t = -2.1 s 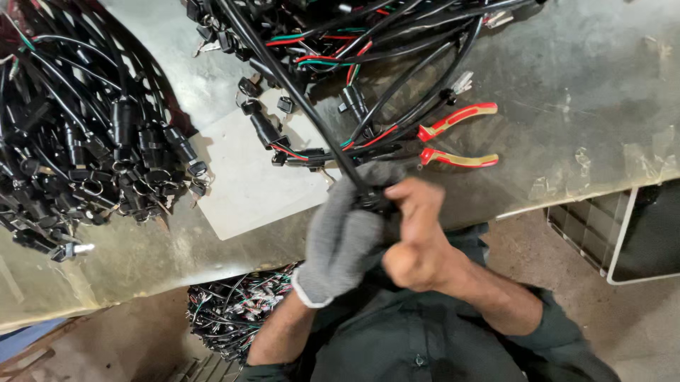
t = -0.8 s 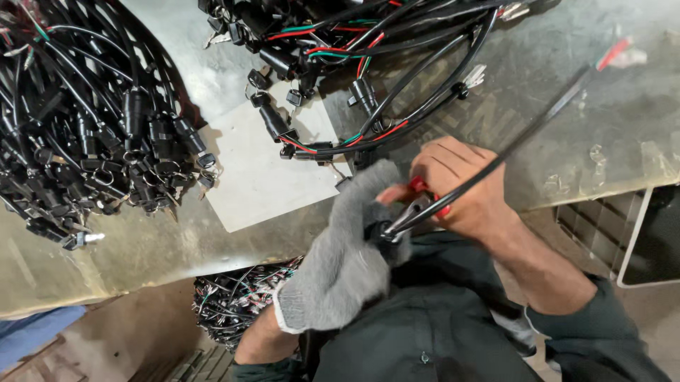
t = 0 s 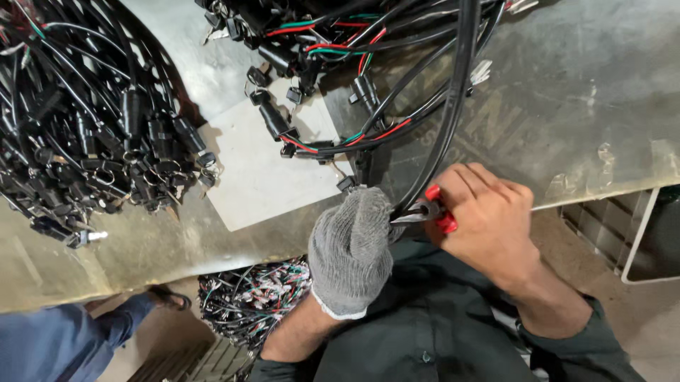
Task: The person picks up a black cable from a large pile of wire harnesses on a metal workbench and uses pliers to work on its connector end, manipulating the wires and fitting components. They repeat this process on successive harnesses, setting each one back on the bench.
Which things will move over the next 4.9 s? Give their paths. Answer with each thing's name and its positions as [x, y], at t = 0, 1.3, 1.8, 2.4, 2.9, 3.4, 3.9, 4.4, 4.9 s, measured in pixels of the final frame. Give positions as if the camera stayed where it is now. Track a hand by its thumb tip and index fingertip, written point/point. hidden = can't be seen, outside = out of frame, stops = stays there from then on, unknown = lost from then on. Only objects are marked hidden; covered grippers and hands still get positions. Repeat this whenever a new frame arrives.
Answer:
red and yellow pliers: [433, 211] [468, 147] [471, 147] stops
black key switch harness: [455, 106] [221, 184] [275, 61] stops
black key switch harness: [374, 142] [374, 142] [395, 147] [338, 304] [263, 213] [492, 291] [281, 180] [254, 228] [266, 173]
left hand: [377, 233]/[381, 199] [263, 185]/[195, 136] [332, 172]/[327, 147] [409, 222]/[417, 203] [321, 250]/[341, 245] [471, 305]/[474, 279] [382, 217]/[369, 187] [397, 224]/[371, 193] [398, 208]/[361, 146]
right hand: [426, 213]/[439, 195] [424, 173]/[475, 120] [427, 123]/[415, 136] [369, 330]/[357, 318] [380, 254]/[406, 202] outside/[667, 335] [392, 218]/[391, 174] [418, 207]/[403, 177] [416, 206]/[406, 175]

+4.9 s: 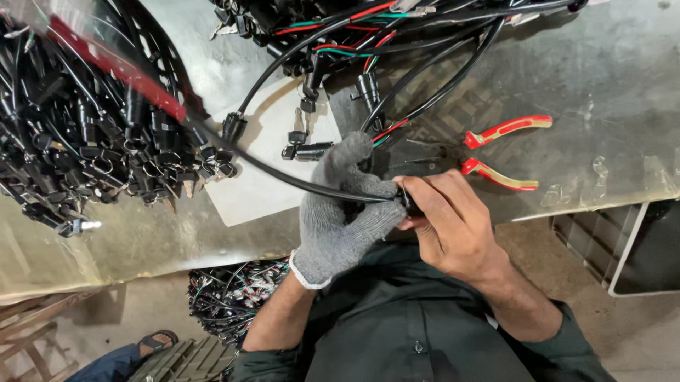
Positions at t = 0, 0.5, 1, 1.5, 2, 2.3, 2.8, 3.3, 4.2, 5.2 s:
red and yellow pliers: [475, 154] [475, 154] [475, 154] [475, 154] [562, 154] [430, 192] [430, 197] [432, 234] [452, 218] [444, 230]
black key switch harness: [266, 170] [356, 110] [296, 234] [355, 89] [487, 112] [549, 187] [455, 139] [464, 112] [548, 221] [507, 141]
left hand: [395, 211]/[361, 148] [404, 221]/[400, 175] [404, 280]/[410, 245] [383, 199]/[386, 158] [392, 233]/[415, 202] [381, 242]/[383, 186] [404, 248]/[380, 174] [384, 243]/[388, 185] [426, 277]/[430, 202] [398, 236]/[401, 201]
right hand: [413, 210]/[405, 178] [414, 219]/[405, 211] [427, 279]/[393, 251] [396, 243]/[425, 172] [513, 161]/[543, 130] [420, 196]/[425, 180] [411, 197]/[425, 181] [419, 213]/[445, 205] [450, 203]/[456, 196] [427, 230]/[438, 205]

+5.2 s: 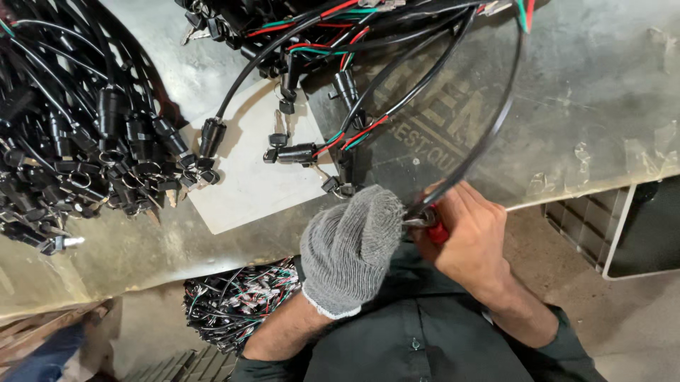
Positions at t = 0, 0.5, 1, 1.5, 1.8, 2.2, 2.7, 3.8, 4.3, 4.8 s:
red and yellow pliers: [433, 225] [437, 231] [428, 220] [436, 145] [444, 148] stops
black key switch harness: [258, 58] [258, 58] [258, 58] [258, 58] [253, 52] outside hidden hidden hidden hidden
black key switch harness: [491, 133] [499, 240] [476, 155] [183, 156] [214, 68] outside hidden hidden hidden hidden
black key switch harness: [376, 83] [376, 83] [376, 83] [376, 83] [376, 83] [372, 103] [409, 86] [316, 284] [362, 269] [442, 242]
left hand: [389, 234]/[388, 198] [414, 294]/[422, 214] [388, 242]/[386, 165] [211, 161]/[182, 148] [225, 137]/[207, 107] [78, 165]/outside [366, 163]/[310, 83] [303, 204]/[328, 189] [357, 247]/[373, 252] [376, 236]/[390, 230]
right hand: [417, 226]/[427, 200] [388, 223]/[416, 210] [413, 224]/[422, 199] [392, 177]/[446, 124] [407, 146]/[412, 108] [407, 100]/[389, 82] [461, 111]/[422, 77] [340, 284]/[342, 254] [363, 273]/[359, 215] outside/[586, 116]

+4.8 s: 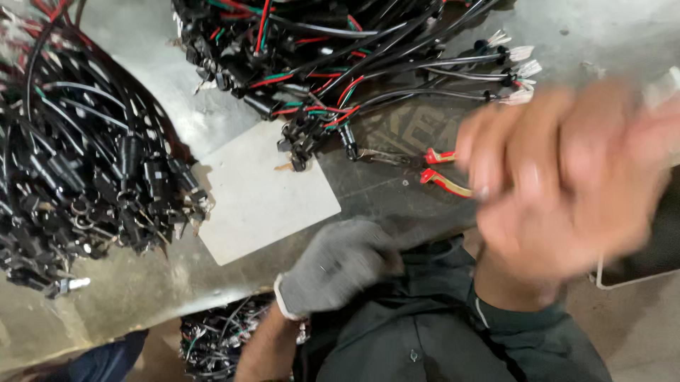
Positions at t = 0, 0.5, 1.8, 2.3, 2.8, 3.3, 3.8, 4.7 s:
black key switch harness: [436, 239] [319, 225] [393, 196] [437, 188] [271, 198] [254, 227] [280, 195] [276, 300]
left hand: [376, 254]/[389, 249] [370, 226]/[360, 205] [377, 222]/[393, 213] [393, 261]/[392, 235] [359, 232]/[339, 203] [379, 244]/[363, 215] [374, 234]/[345, 180] [374, 281]/[379, 256]
right hand: [654, 140]/[539, 129] [396, 227]/[390, 197] [430, 185]/[395, 177] [489, 109]/[463, 117] [383, 241]/[380, 206] [391, 231]/[377, 204] [389, 233]/[388, 204] [393, 278]/[371, 266]

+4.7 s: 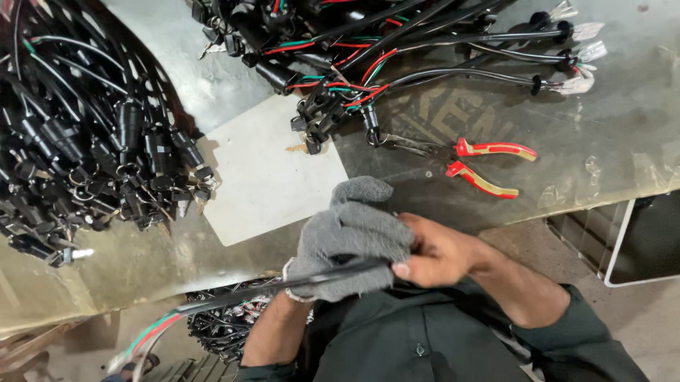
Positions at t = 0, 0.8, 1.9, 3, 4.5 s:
red and yellow pliers: [462, 159] [468, 157] [419, 212] [426, 219] [433, 162]
black key switch harness: [282, 284] [430, 136] [442, 110] [498, 143] hidden
black key switch harness: [436, 73] [436, 73] [436, 73] [436, 73] [463, 178]
left hand: [384, 274]/[391, 250] [377, 227]/[386, 206] [403, 244]/[377, 187] [413, 275]/[406, 191] [405, 274]/[406, 227]
right hand: [401, 268]/[379, 253] [441, 176]/[484, 137] [400, 221]/[408, 193] [396, 213]/[418, 201] [427, 205]/[435, 204]

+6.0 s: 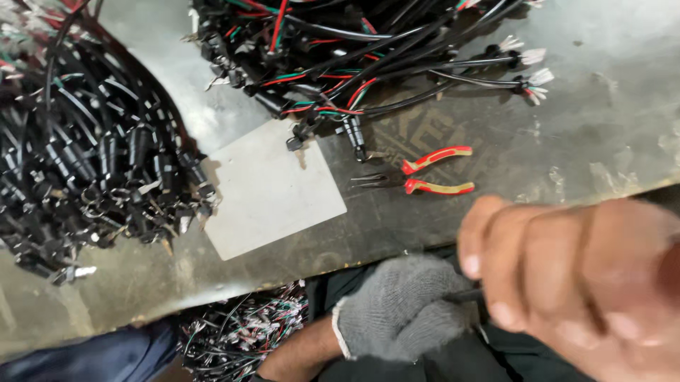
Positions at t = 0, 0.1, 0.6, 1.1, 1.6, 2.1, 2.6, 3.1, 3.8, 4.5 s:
red and yellow pliers: [414, 177] [414, 177] [414, 177] [414, 177] [414, 177] [414, 177] [414, 177] [414, 177] [414, 177] [406, 218]
black key switch harness: [473, 294] [472, 281] [277, 207] [263, 180] [269, 169] [270, 162] [309, 154] [295, 291] [316, 136] [462, 148]
left hand: [462, 334]/[461, 314] [433, 303]/[436, 278] [350, 230]/[342, 201] [381, 239]/[345, 192] [374, 229]/[352, 183] [372, 225]/[344, 174] [394, 243]/[377, 196] [377, 297]/[381, 272] [346, 223]/[355, 198] [367, 270]/[351, 227]
right hand: [657, 296]/[636, 329] [651, 320]/[627, 326] [404, 228]/[394, 206] [399, 229]/[389, 201] [380, 231]/[383, 200] [380, 231]/[383, 198] [393, 232]/[386, 231] [397, 296]/[379, 280] [393, 221]/[421, 161] [390, 215]/[401, 194]

